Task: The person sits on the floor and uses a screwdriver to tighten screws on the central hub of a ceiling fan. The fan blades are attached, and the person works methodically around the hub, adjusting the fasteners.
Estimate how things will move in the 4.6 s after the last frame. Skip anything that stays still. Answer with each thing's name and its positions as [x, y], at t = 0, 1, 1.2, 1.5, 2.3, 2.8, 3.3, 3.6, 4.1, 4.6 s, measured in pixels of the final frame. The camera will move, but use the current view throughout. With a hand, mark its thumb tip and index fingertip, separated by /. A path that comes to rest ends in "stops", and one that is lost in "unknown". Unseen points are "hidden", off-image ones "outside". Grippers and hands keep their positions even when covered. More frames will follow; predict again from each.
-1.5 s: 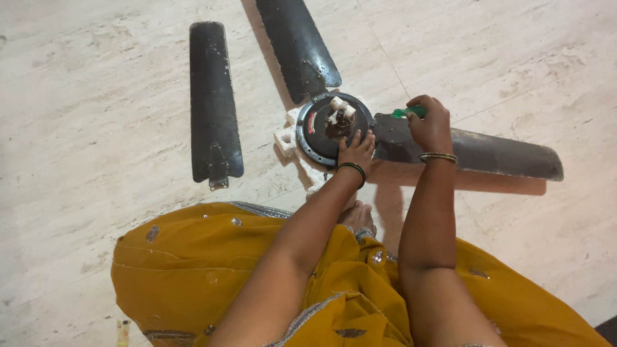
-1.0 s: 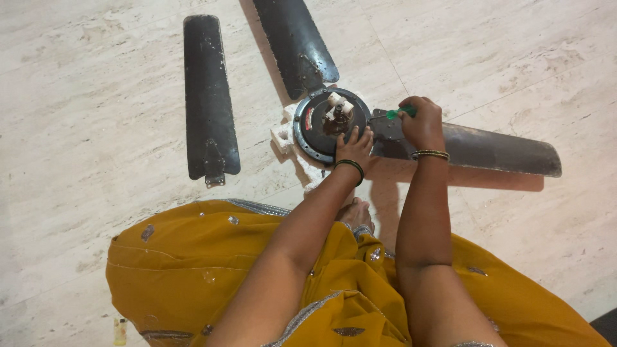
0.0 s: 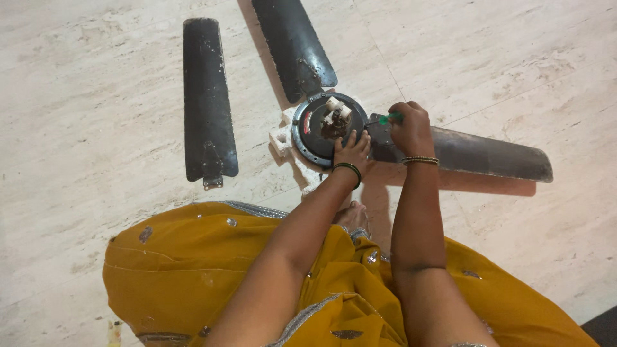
green-handled screwdriver: [387, 120] [383, 120] [377, 122] [380, 121] [377, 118] [374, 119] [377, 116] [378, 115] stops
right hand: [392, 120]/[390, 113] [391, 119]/[385, 116] [381, 120]/[380, 118] [387, 119]/[384, 117] [383, 115]/[384, 112] [372, 115]/[381, 112] [383, 114]/[381, 102] [380, 109]/[387, 105] [385, 112]/[382, 101] [382, 108]/[386, 101]

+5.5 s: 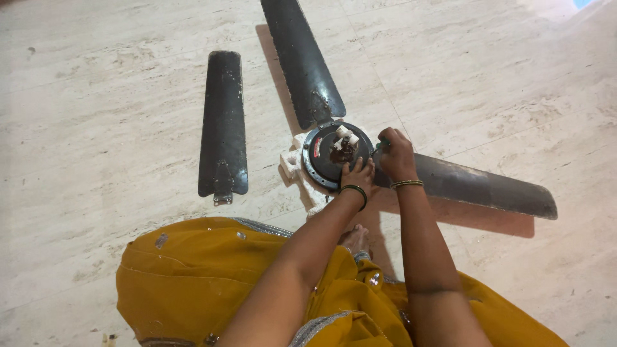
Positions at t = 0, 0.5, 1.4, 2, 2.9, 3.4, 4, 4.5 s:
green-handled screwdriver: [382, 146] [381, 145] [383, 146] [387, 149] [415, 146] [335, 284] outside [435, 199]
left hand: [371, 183]/[373, 163] [377, 187]/[373, 166] [371, 185]/[373, 167] [376, 192]/[375, 170] [370, 197]/[381, 177] [322, 182]/[321, 166] [316, 186]/[313, 165] [327, 188]/[320, 174]
right hand: [387, 142]/[382, 135] [387, 147]/[385, 136] [390, 146]/[389, 138] [391, 148]/[392, 139] [422, 139]/[424, 125] [342, 317]/[329, 289] outside [426, 193]/[433, 181]

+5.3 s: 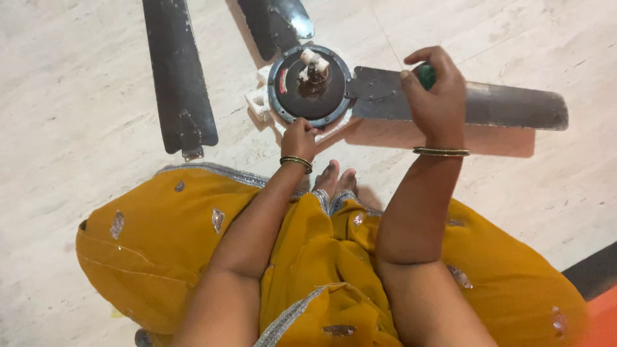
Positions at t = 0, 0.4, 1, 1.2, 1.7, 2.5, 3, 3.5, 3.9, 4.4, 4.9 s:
green-handled screwdriver: [423, 75] [344, 98] [358, 94] [377, 87] [365, 94] [363, 93] [366, 95] [365, 94] [367, 91] [357, 95] [360, 94]
small dark screw: [325, 116] [327, 105] [343, 102] [359, 90] hidden hidden hidden hidden hidden hidden hidden
left hand: [316, 130]/[310, 129] [325, 109]/[322, 92] [338, 113]/[334, 96] [343, 126]/[346, 109] [352, 137]/[354, 125] [345, 124]/[349, 116] [342, 120]/[344, 111] [342, 120]/[344, 114] [344, 117]/[344, 108] [344, 96]/[343, 94] [344, 94]/[343, 92]
right hand: [408, 73]/[412, 63] [333, 103]/[337, 100] [346, 98]/[347, 95] [364, 88]/[367, 83] [357, 95]/[358, 89] [357, 96]/[359, 92] [355, 97]/[358, 88] [353, 96]/[361, 90] [353, 92]/[357, 88] [348, 93]/[350, 87] [350, 97]/[350, 88]

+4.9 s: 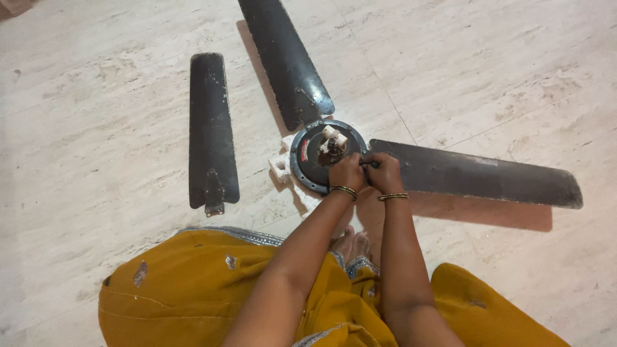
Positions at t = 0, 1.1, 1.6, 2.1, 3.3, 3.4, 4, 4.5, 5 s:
green-handled screwdriver: [374, 164] [374, 166] [376, 164] [378, 165] [380, 166] [380, 166] [406, 149] [400, 151] [398, 153]
left hand: [360, 163]/[359, 161] [361, 164]/[361, 162] [361, 164]/[363, 163] [361, 165]/[361, 166] [365, 166]/[364, 167] [365, 166]/[364, 167] [368, 168]/[367, 165] [371, 168]/[370, 164] [371, 168]/[373, 164]
right hand: [365, 166]/[365, 159] [366, 165]/[367, 160] [366, 164]/[368, 160] [366, 167]/[370, 162] [369, 167]/[372, 164] [370, 167]/[373, 164] [413, 149]/[425, 134] [401, 150]/[408, 137] [402, 149]/[407, 138]

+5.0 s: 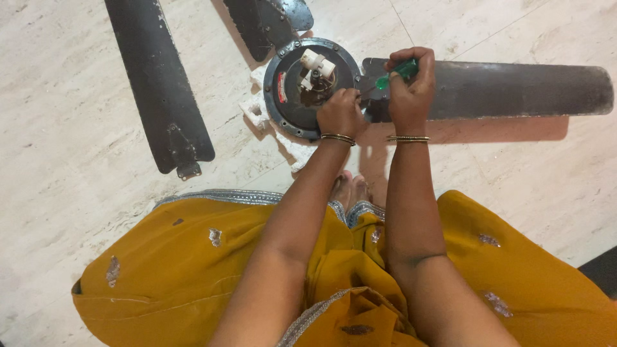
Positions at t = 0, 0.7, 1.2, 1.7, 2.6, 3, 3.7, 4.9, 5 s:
green-handled screwdriver: [389, 79] [389, 78] [382, 75] [393, 82] [367, 91] [366, 92] [365, 92] [381, 94] [380, 98]
right hand: [394, 73]/[400, 57] [394, 72]/[398, 55] [366, 74]/[380, 61] [391, 79]/[391, 66] [355, 94]/[359, 89] [356, 94]/[358, 89] [357, 91]/[360, 88] [375, 85]/[375, 68] [379, 85]/[381, 64]

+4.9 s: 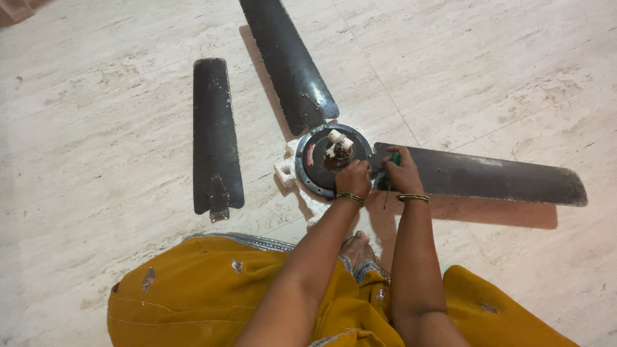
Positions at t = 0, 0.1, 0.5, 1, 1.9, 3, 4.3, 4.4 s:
green-handled screwdriver: [392, 170] [392, 172] [388, 173] [414, 158] [403, 155] [397, 157] [388, 157] [388, 158]
right hand: [387, 163]/[388, 150] [391, 163]/[393, 147] [391, 166]/[394, 150] [417, 149]/[431, 141] [410, 150]/[415, 139] [400, 152]/[404, 142] [383, 152]/[396, 140] [385, 152]/[398, 139]

